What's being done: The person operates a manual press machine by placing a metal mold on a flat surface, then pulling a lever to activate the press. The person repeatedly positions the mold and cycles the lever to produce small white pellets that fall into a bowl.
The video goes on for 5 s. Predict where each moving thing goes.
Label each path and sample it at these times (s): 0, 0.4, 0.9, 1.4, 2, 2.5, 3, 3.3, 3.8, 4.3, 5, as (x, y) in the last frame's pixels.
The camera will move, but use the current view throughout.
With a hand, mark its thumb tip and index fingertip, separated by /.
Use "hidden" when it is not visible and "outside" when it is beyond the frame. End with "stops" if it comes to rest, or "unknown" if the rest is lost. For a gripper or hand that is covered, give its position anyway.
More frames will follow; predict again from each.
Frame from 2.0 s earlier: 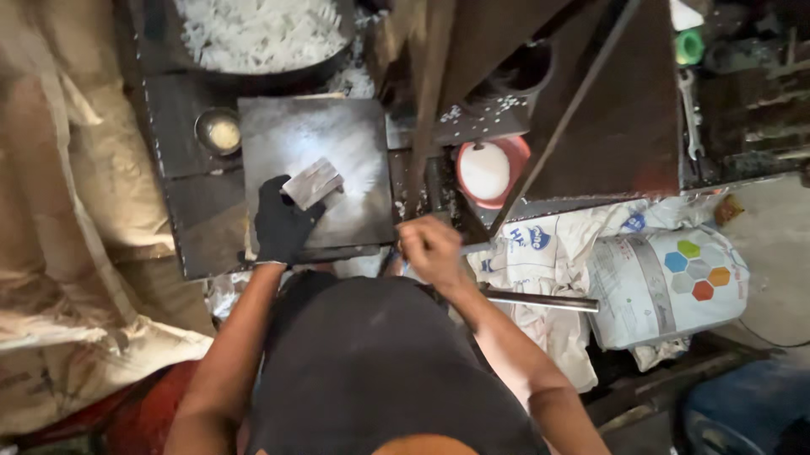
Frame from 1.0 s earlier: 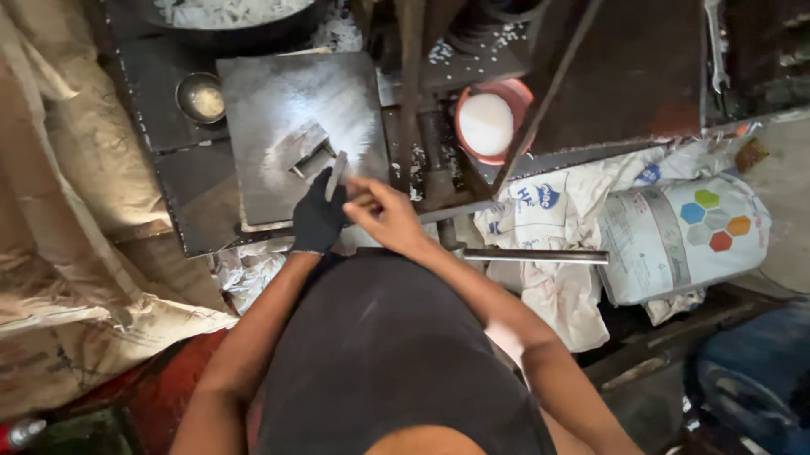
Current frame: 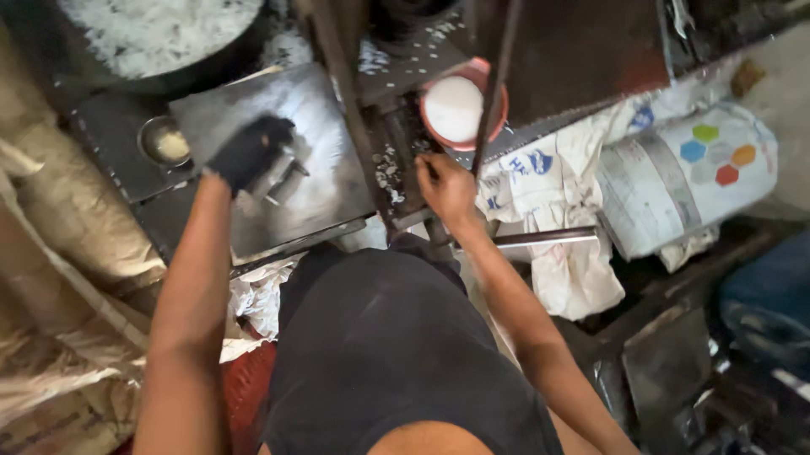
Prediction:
steel mold block with guide pins: (278, 171) (270, 181) (300, 183) (326, 176) (272, 185) (263, 174) (261, 172) (262, 172) (254, 174) (254, 179) (261, 185)
left hand: (288, 129)/(289, 124) (294, 205)/(247, 156) (293, 172)/(297, 146) (335, 197)/(318, 142) (267, 215)/(248, 149) (226, 152)/(236, 152) (215, 158)/(227, 155) (221, 198)/(216, 184) (273, 213)/(204, 181) (250, 205)/(225, 198) (353, 116)/(341, 105)
right hand: (420, 161)/(423, 156) (414, 156)/(418, 152) (419, 158)/(423, 153) (420, 159)/(423, 153) (373, 199)/(374, 190) (283, 182)/(285, 184) (317, 193)/(315, 196) (323, 182)/(320, 188) (253, 156)/(206, 125) (244, 182)/(219, 171) (420, 168)/(423, 165)

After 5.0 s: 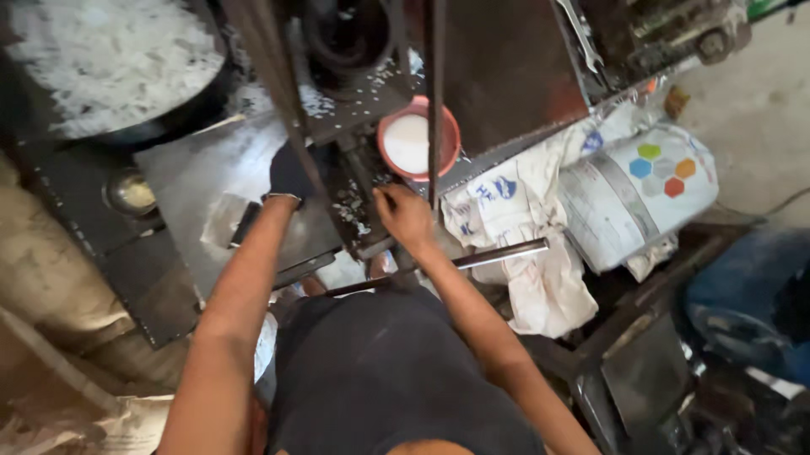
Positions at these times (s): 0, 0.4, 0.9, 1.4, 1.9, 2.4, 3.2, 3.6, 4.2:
steel mold block with guide pins: (228, 221) (228, 221) (228, 221) (241, 199) (283, 136) (308, 109) (302, 131) stops
flat steel mold plate: hidden (299, 178) (256, 223) (233, 210) (279, 148) (300, 116) hidden hidden hidden
steel T-bar vise handle: (411, 272) (411, 272) (411, 272) (411, 272) (411, 272) (411, 272) (411, 272) (397, 280) (407, 280)
left hand: (314, 146)/(303, 136) (306, 185)/(292, 173) (194, 257)/(180, 245) (237, 229)/(202, 208) (279, 168)/(253, 137) (294, 132)/(279, 115) (253, 188)/(226, 171) (210, 261)/(159, 268) (332, 311)/(325, 305)
right hand: (377, 191)/(381, 189) (366, 205)/(369, 201) (242, 235)/(262, 194) (267, 231)/(265, 217) (368, 185)/(372, 180) (370, 175)/(376, 177) (389, 210)/(393, 209) (433, 246)/(436, 240) (459, 254)/(439, 251)

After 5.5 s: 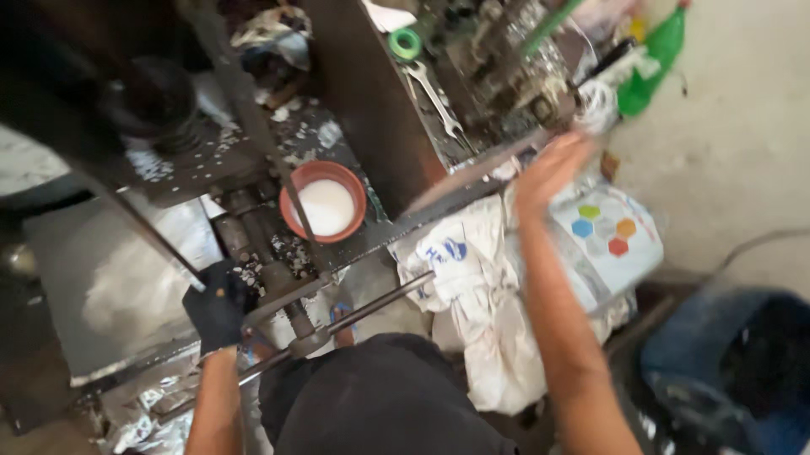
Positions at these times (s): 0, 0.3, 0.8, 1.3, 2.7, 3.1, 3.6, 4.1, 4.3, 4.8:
steel T-bar vise handle: (310, 341) (310, 341) (310, 341) (310, 341) (310, 341) (308, 348) (328, 338) (323, 330) (288, 341) (322, 331)
black-handled control lever: hidden (573, 34) (554, 36) (551, 42) (588, 111) (579, 105) hidden hidden hidden hidden
left hand: (224, 263)/(233, 263) (217, 267)/(228, 271) (212, 275)/(226, 276) (210, 276)/(226, 279) (213, 287)/(210, 281) (227, 408)/(213, 407) (224, 411)/(211, 408) (248, 369)/(236, 365) (247, 362)/(252, 358) (113, 315)/(126, 313)
right hand: (559, 144)/(579, 127) outside outside outside (591, 68)/(587, 98) (586, 63)/(575, 94) (438, 250)/(431, 261) (387, 286)/(371, 320) (201, 414)/(202, 424) (156, 392)/(164, 390)

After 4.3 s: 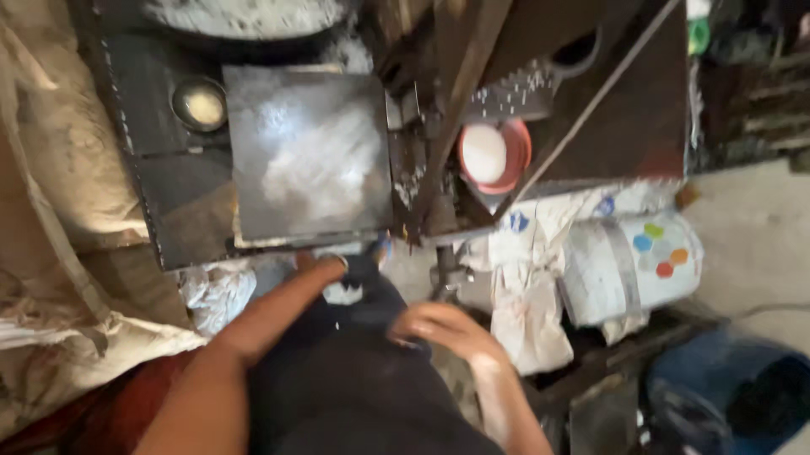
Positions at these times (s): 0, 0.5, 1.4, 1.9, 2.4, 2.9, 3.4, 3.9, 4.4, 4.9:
steel mold block with guide pins: (401, 107) (401, 107) (354, 131) (326, 145) (314, 156) (313, 157) (313, 162) (306, 167) stops
flat steel mold plate: hidden hidden hidden (338, 158) (330, 168) (327, 169) (328, 171) (320, 177) (325, 184) (353, 179)
left hand: (376, 275)/(373, 271) (307, 200)/(313, 201) (387, 125)/(377, 104) (345, 173)/(314, 139) (331, 181)/(301, 149) (325, 179)/(300, 142) (327, 178)/(302, 142) (282, 180)/(267, 169) (279, 243)/(281, 226) (361, 188)/(346, 178)
right hand: (422, 329)/(411, 335) (319, 280)/(319, 279) (447, 118)/(442, 120) (450, 109)/(449, 103) (439, 116)/(444, 119) (445, 121)/(453, 119) (515, 126)/(507, 129) (375, 216)/(375, 207) (306, 205)/(346, 153) (404, 228)/(403, 219)

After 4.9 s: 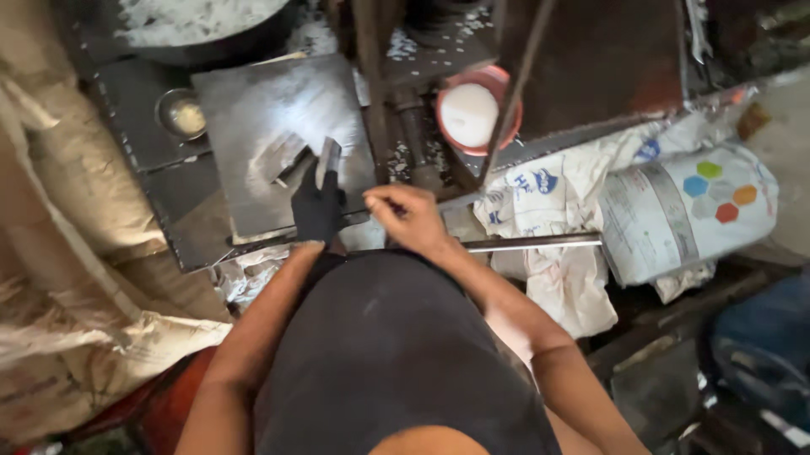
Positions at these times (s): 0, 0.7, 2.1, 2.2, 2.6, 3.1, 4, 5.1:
steel mold block with guide pins: (283, 161) (283, 161) (327, 171) (328, 172) (312, 172) (283, 163) (268, 156) (265, 174)
flat steel mold plate: (327, 162) (357, 99) hidden hidden hidden hidden hidden hidden
left hand: (334, 170)/(322, 162) (357, 103)/(348, 95) (337, 181)/(327, 143) (335, 181)/(328, 141) (307, 206)/(304, 140) (258, 135)/(255, 131) (216, 175)/(227, 169) (273, 193)/(243, 184)
right hand: (373, 203)/(372, 195) (433, 163)/(436, 159) (442, 154)/(447, 157) (440, 155)/(445, 157) (436, 167)/(439, 160) (295, 174)/(301, 181) (336, 179)/(333, 183) (270, 160)/(236, 147)

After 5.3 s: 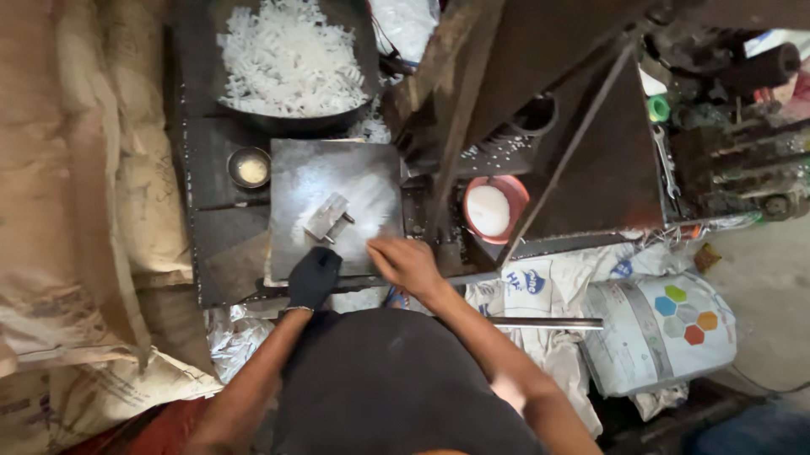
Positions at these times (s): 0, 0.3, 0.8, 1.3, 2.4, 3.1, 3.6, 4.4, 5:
steel mold block with guide pins: (328, 217) (328, 217) (328, 217) (328, 217) (395, 166) (425, 145) (419, 171) (419, 171) hidden
flat steel mold plate: hidden hidden (409, 192) (352, 231) (402, 174) (426, 156) hidden hidden hidden
left hand: (341, 258)/(333, 254) (406, 212)/(389, 185) (413, 200)/(402, 190) (303, 251)/(292, 238) (397, 188)/(384, 157) (425, 161)/(413, 144) (410, 172)/(410, 166) (370, 319)/(380, 310) (366, 329)/(362, 323)
right hand: (372, 253)/(372, 245) (471, 236)/(473, 235) (463, 242)/(466, 240) (344, 239)/(369, 205) (470, 227)/(473, 225) (466, 218)/(469, 228) (477, 230)/(478, 231) (471, 313)/(452, 308) (586, 295)/(563, 295)

